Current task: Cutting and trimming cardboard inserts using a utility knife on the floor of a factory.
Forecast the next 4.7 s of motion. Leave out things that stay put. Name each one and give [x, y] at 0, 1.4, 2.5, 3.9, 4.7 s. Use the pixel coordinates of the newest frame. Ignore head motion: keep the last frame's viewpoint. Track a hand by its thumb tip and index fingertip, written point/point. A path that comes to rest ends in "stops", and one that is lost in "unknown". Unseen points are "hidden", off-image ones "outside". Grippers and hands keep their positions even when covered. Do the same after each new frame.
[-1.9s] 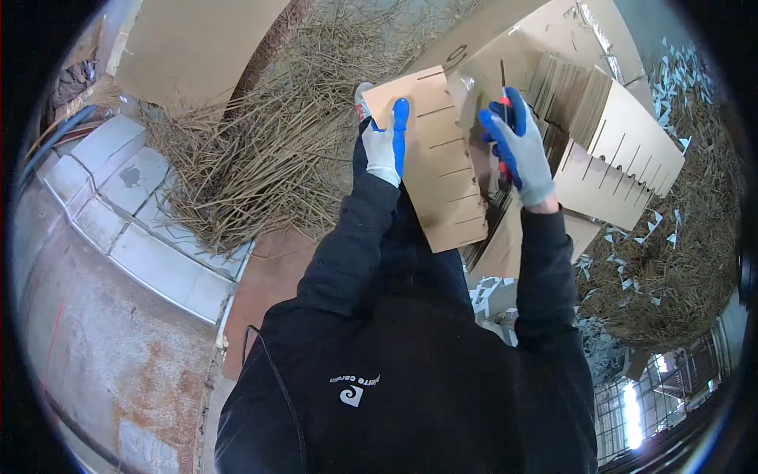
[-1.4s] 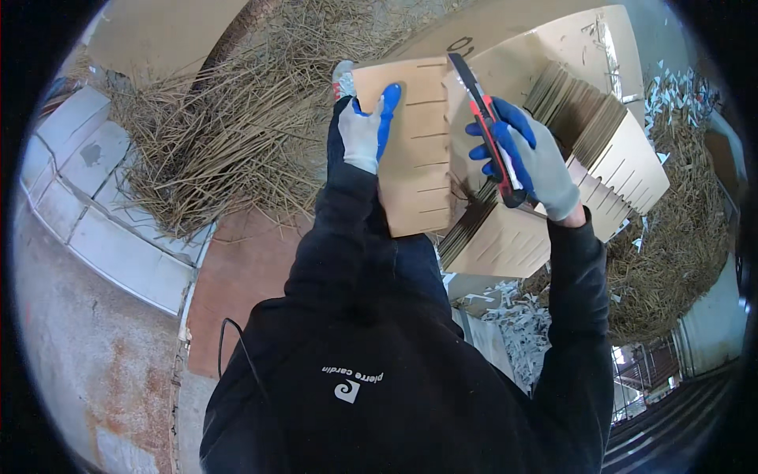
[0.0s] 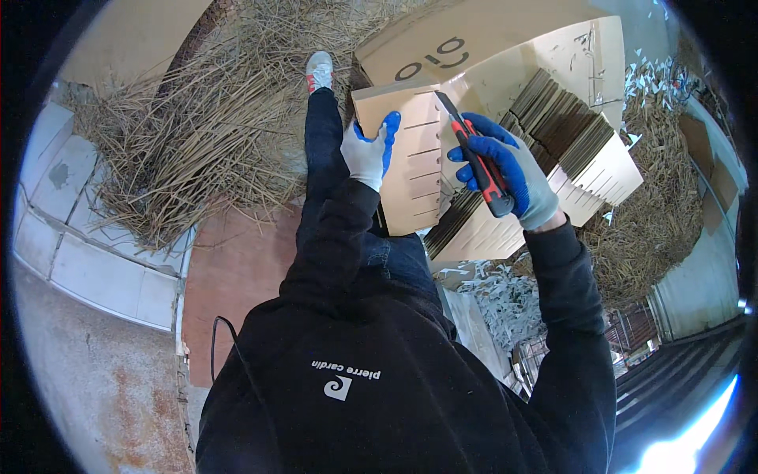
red and black utility knife: [474, 154] [452, 127] stops
left hand: [384, 125]/[367, 118] [404, 125]/[378, 120] [409, 121]/[377, 119] [421, 122]/[385, 125] [415, 121]/[381, 122]
right hand: [478, 136]/[462, 119] [442, 106]/[436, 111] [433, 108]/[425, 109] [434, 110]/[428, 117] [437, 127]/[427, 112]

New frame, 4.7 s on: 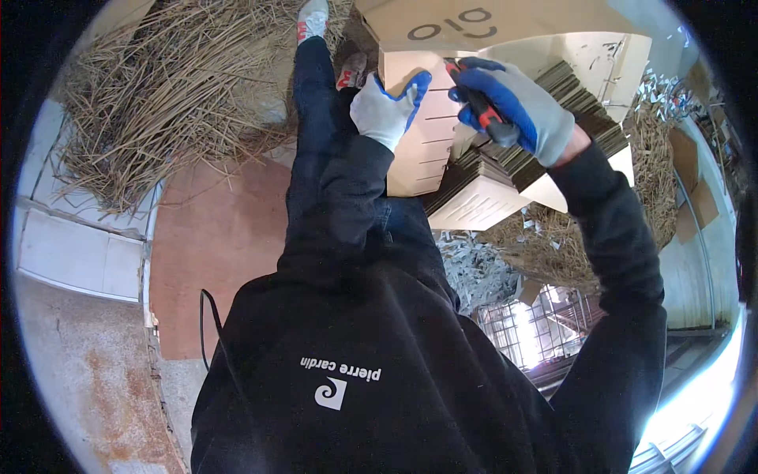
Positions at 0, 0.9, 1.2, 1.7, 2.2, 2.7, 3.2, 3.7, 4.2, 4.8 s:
stack of slotted cardboard inserts: [418, 122] [420, 119] [420, 119] [420, 118] [419, 119] [422, 120] [422, 120] [421, 121] [425, 112] [469, 256]
red and black utility knife: [474, 100] [467, 93] [467, 97] [456, 89] [458, 101] [454, 89] [456, 97] [478, 113] [564, 111] [647, 373]
left hand: [424, 81]/[383, 76] [426, 81]/[384, 77] [424, 83]/[385, 76] [432, 79]/[386, 75] [430, 82]/[386, 76] [436, 81]/[386, 80] [432, 85]/[387, 80] [427, 77]/[387, 77] [408, 57]/[380, 43] [550, 257]/[510, 195]
right hand: [464, 96]/[450, 76] [449, 82]/[448, 78] [454, 81]/[443, 74] [447, 99]/[436, 68] [440, 90]/[433, 76] [445, 99]/[435, 78] [441, 73]/[434, 76] [472, 93]/[461, 90] [533, 121]/[551, 87] [608, 351]/[688, 388]

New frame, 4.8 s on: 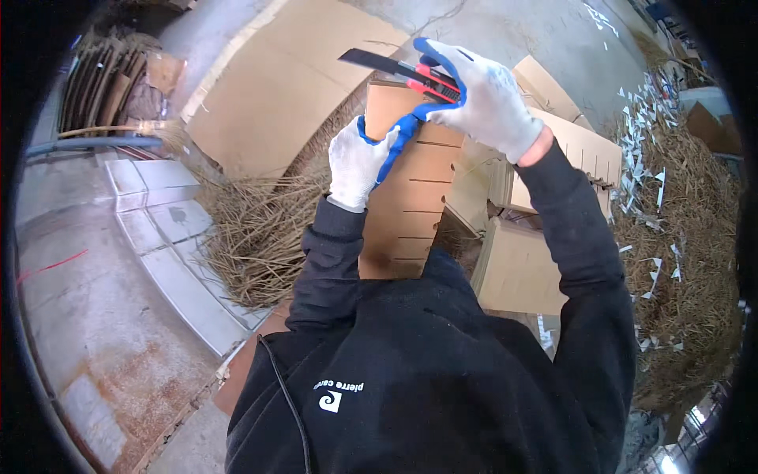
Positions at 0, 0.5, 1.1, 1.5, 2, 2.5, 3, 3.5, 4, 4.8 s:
stack of slotted cardboard inserts: [406, 178] [375, 200] [324, 147] [375, 152] [408, 168] [435, 206] [451, 219] [449, 216] stops
red and black utility knife: [422, 78] [453, 58] [477, 112] [469, 210] [427, 258] [455, 156] [443, 154] [440, 152] [441, 154] [430, 150]
left hand: [400, 130]/[376, 127] [366, 143]/[337, 140] [277, 90]/[279, 87] [353, 91]/[355, 92] [382, 117]/[379, 120] [411, 167]/[407, 170] [424, 193]/[421, 197] [425, 193]/[417, 198] [426, 193]/[417, 198] [433, 188]/[422, 199]
right hand: [425, 107]/[425, 44] [442, 97]/[438, 48] [465, 95]/[448, 98] [460, 196]/[458, 196] [435, 279]/[431, 261] [476, 170]/[467, 149] [459, 153]/[449, 143] [455, 151]/[448, 142] [456, 152]/[448, 143] [433, 146]/[440, 145]

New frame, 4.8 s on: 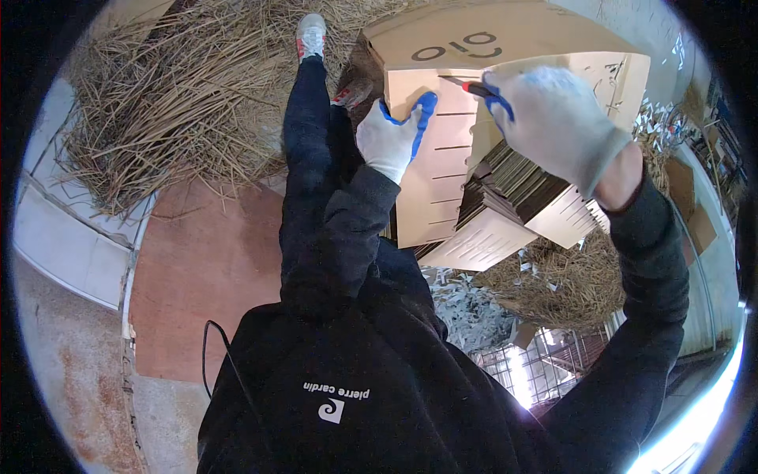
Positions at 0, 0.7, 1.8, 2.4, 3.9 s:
stack of slotted cardboard inserts: [430, 154] [437, 156] [436, 155] [428, 155] outside
red and black utility knife: [483, 90] [470, 81] [502, 89] [538, 95] [651, 305]
left hand: [423, 105]/[394, 105] [432, 107]/[402, 109] [422, 111]/[395, 111] [412, 104]/[391, 100] outside
right hand: [500, 95]/[507, 93] [486, 90]/[496, 91] [513, 93]/[519, 93] [555, 108]/[559, 98] [613, 340]/[629, 295]

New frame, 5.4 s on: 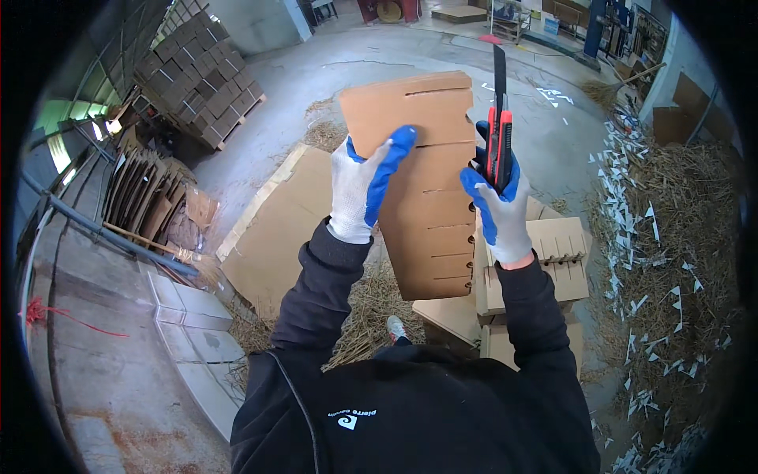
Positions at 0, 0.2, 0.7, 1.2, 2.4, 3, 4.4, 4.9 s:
stack of slotted cardboard inserts: [420, 186] [420, 199] [408, 256] [426, 317] [441, 343] [446, 346] [444, 336] [443, 334]
red and black utility knife: [499, 128] [493, 136] [438, 199] [438, 261] [437, 285] [429, 285] [419, 289] [430, 283]
left hand: [400, 137]/[395, 129] [404, 147]/[398, 138] [386, 220]/[382, 212] [407, 289]/[407, 290] [430, 322]/[425, 322] [434, 327]/[426, 329] [435, 321]/[428, 328] [433, 318]/[425, 327]
right hand: [470, 176]/[481, 132] [467, 183]/[477, 142] [432, 231]/[435, 204] [448, 266]/[449, 259] [447, 283]/[445, 276] [437, 282]/[435, 277] [425, 290]/[426, 284] [435, 283]/[437, 277]

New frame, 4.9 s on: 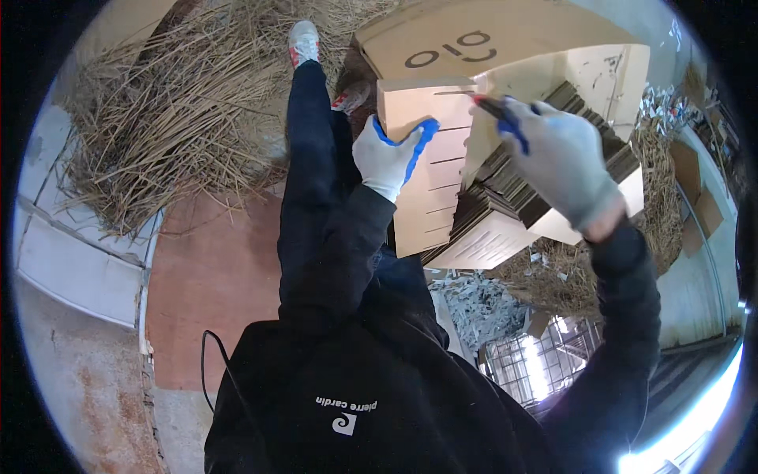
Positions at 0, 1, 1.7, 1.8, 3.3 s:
red and black utility knife: [490, 107] [530, 129] [511, 127] [511, 127] [456, 103]
left hand: [422, 126]/[391, 118] [421, 124]/[391, 112] [428, 123]/[394, 116] [428, 123]/[394, 116] [440, 124]/[402, 116]
right hand: [507, 127]/[512, 108] [560, 171]/[559, 127] [542, 157]/[539, 122] [541, 155]/[538, 121] [490, 134]/[483, 117]

